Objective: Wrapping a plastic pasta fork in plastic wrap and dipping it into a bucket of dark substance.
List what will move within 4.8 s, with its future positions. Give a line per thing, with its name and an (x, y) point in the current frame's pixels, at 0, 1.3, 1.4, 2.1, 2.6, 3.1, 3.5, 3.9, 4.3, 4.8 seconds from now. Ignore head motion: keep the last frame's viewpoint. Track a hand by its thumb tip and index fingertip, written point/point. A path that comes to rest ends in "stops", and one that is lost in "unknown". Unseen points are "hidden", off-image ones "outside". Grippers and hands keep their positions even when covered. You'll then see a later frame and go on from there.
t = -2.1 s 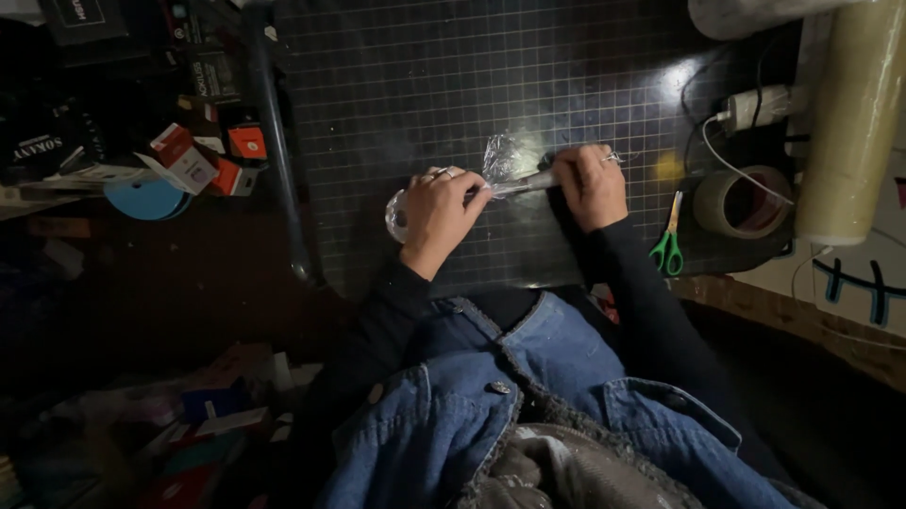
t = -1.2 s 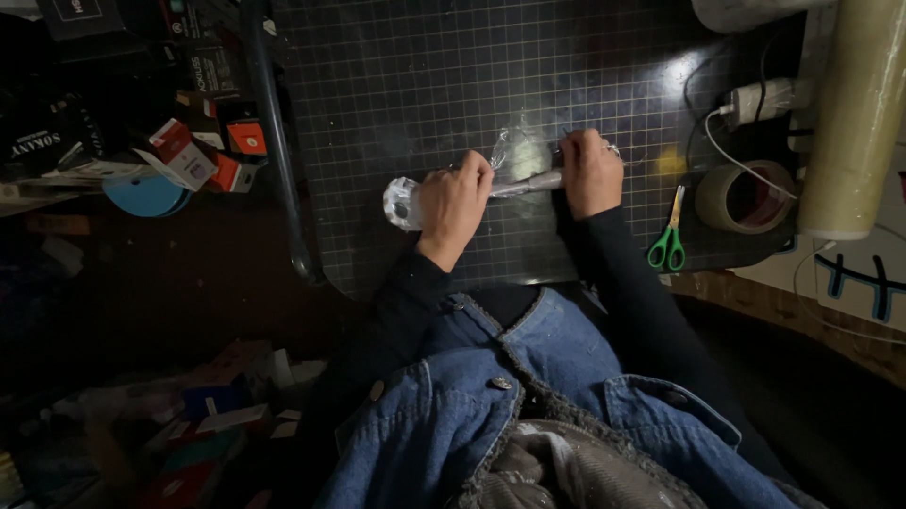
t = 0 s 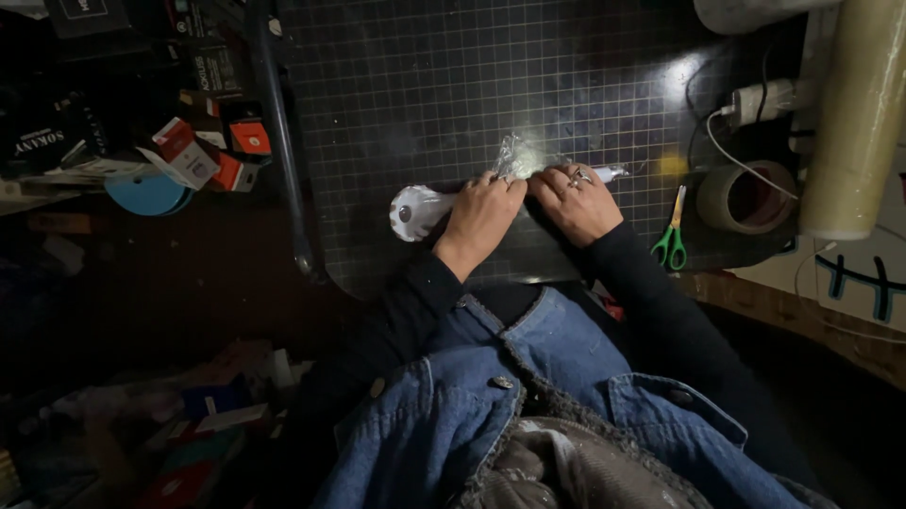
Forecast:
white pasta fork in clear plastic wrap: (510, 191) (509, 141) (510, 140) (476, 127) (488, 134) (572, 187) (584, 187) (574, 149) (595, 139) (638, 134)
left hand: (512, 185)/(514, 190) (518, 187)/(554, 177) (516, 186)/(550, 175) (474, 143)/(504, 146) (483, 165)/(507, 174) (534, 230)/(544, 251) (525, 229)/(533, 246) (533, 216)/(533, 223) (518, 212)/(527, 256) (535, 243)/(521, 203)
right hand: (535, 191)/(527, 176) (549, 220)/(542, 237) (548, 226)/(541, 239) (505, 222)/(479, 207) (523, 200)/(515, 182) (598, 149)/(596, 185) (597, 134)/(607, 181) (568, 118)/(575, 170) (598, 108)/(597, 157) (608, 121)/(606, 167)

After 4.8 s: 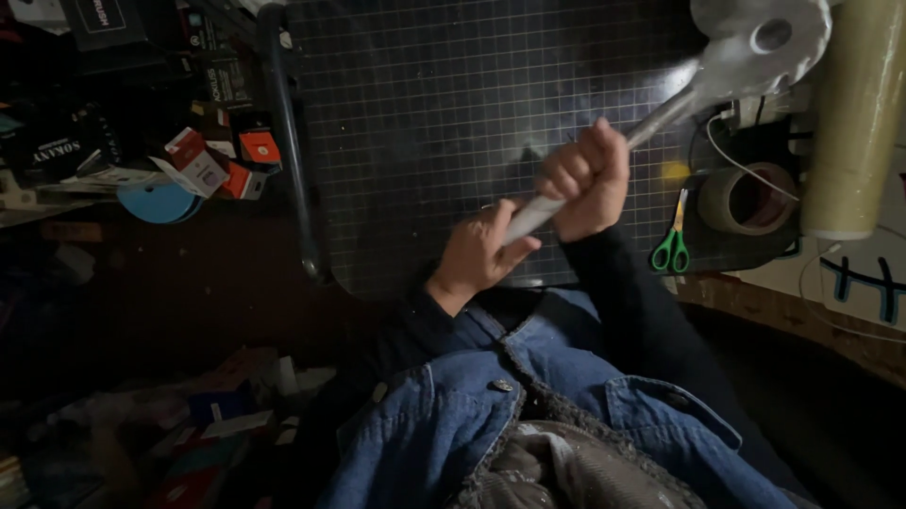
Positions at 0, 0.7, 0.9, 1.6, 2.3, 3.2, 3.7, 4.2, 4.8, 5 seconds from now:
white pasta fork in clear plastic wrap: (637, 136) (653, 166) (648, 153) (598, 148) (587, 132) (515, 199) (545, 191) (496, 193) stops
left hand: (538, 245)/(523, 206) (513, 199)/(542, 226) (520, 213)/(537, 253) (524, 235)/(530, 250) (514, 231)/(520, 219) (445, 234)/(412, 217) (454, 235)/(450, 229) (427, 214)/(410, 196) (413, 193)/(403, 192) (424, 190)/(411, 189)
right hand: (607, 123)/(606, 168) (598, 172)/(599, 212) (579, 171)/(588, 212) (628, 93)/(614, 97) (529, 153)/(545, 168) (553, 162)/(544, 149) (456, 221)/(429, 174) (619, 140)/(587, 116) (544, 167)/(564, 161) (532, 169)/(552, 168)

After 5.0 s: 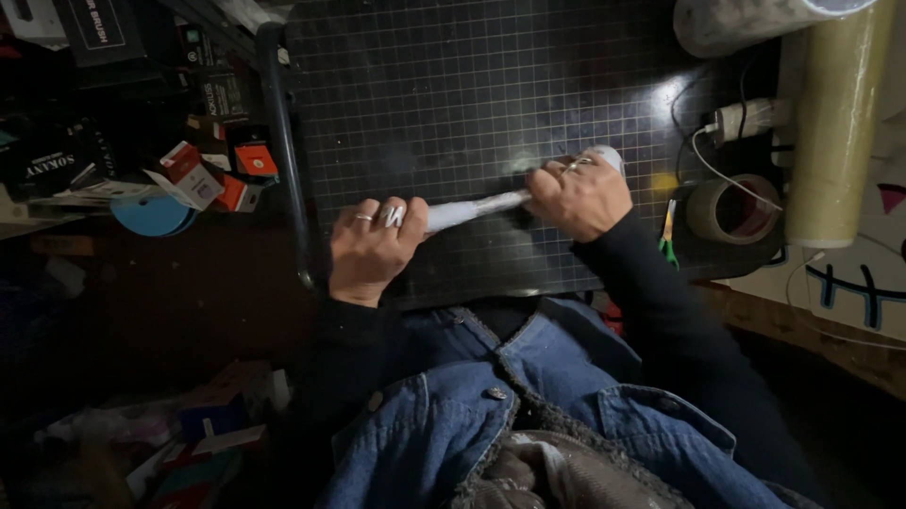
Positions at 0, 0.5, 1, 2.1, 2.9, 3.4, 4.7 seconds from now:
white pasta fork in clear plastic wrap: (495, 205) (538, 191) (506, 125) (504, 129) (543, 151) (530, 144) (557, 170)
left hand: (423, 206)/(409, 205) (479, 223)/(447, 207) (457, 204)/(470, 224) (481, 210)/(495, 219) (494, 235)/(510, 261) (482, 233)/(496, 259) (482, 242)/(480, 275)
right hand: (528, 186)/(547, 184) (498, 188)/(492, 187) (496, 202)/(535, 161) (474, 202)/(468, 222) (596, 91)/(555, 84) (698, 77)/(657, 14) (718, 50)/(627, 46)

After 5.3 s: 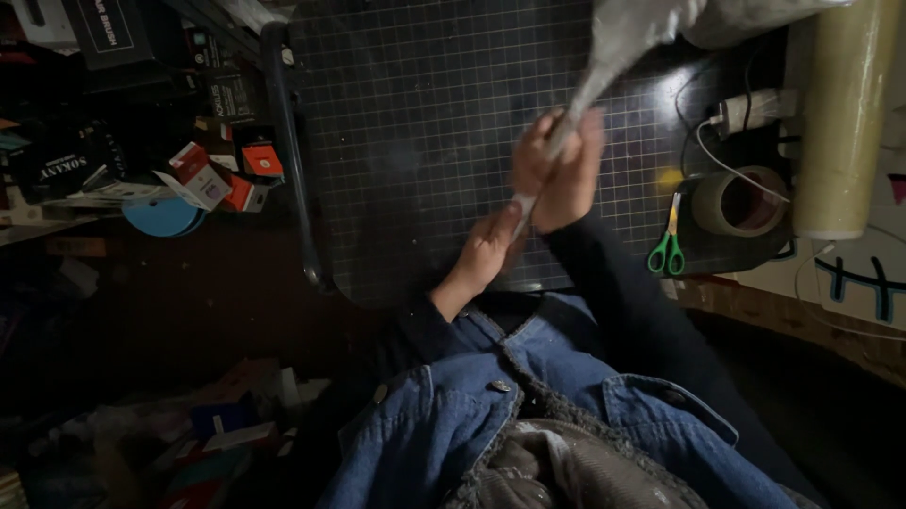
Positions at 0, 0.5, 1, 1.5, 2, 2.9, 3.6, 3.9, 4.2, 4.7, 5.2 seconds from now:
white pasta fork in clear plastic wrap: (566, 127) (481, 153) (511, 122) (391, 161) (342, 147) (399, 31) outside outside outside outside outside
white cylindrical bucket with dark mottling: (750, 14) (750, 14) (750, 14) outside (551, 47) (517, 86) (521, 79) stops
left hand: (514, 198)/(517, 245) (511, 170)/(535, 158) (577, 112)/(544, 169) (433, 136)/(438, 148) (395, 112)/(396, 132) outside/(472, 43) outside (541, 7)/outside outside outside (519, 1)/outside
right hand: (599, 120)/(538, 127) (493, 208)/(497, 211) (502, 205)/(517, 202) outside (579, 95)/(577, 88) (503, 127)/(505, 121) (590, 46)/(602, 14) (572, 35)/(575, 12) (575, 28)/(577, 12) (574, 31)/(578, 19) (552, 29)/outside

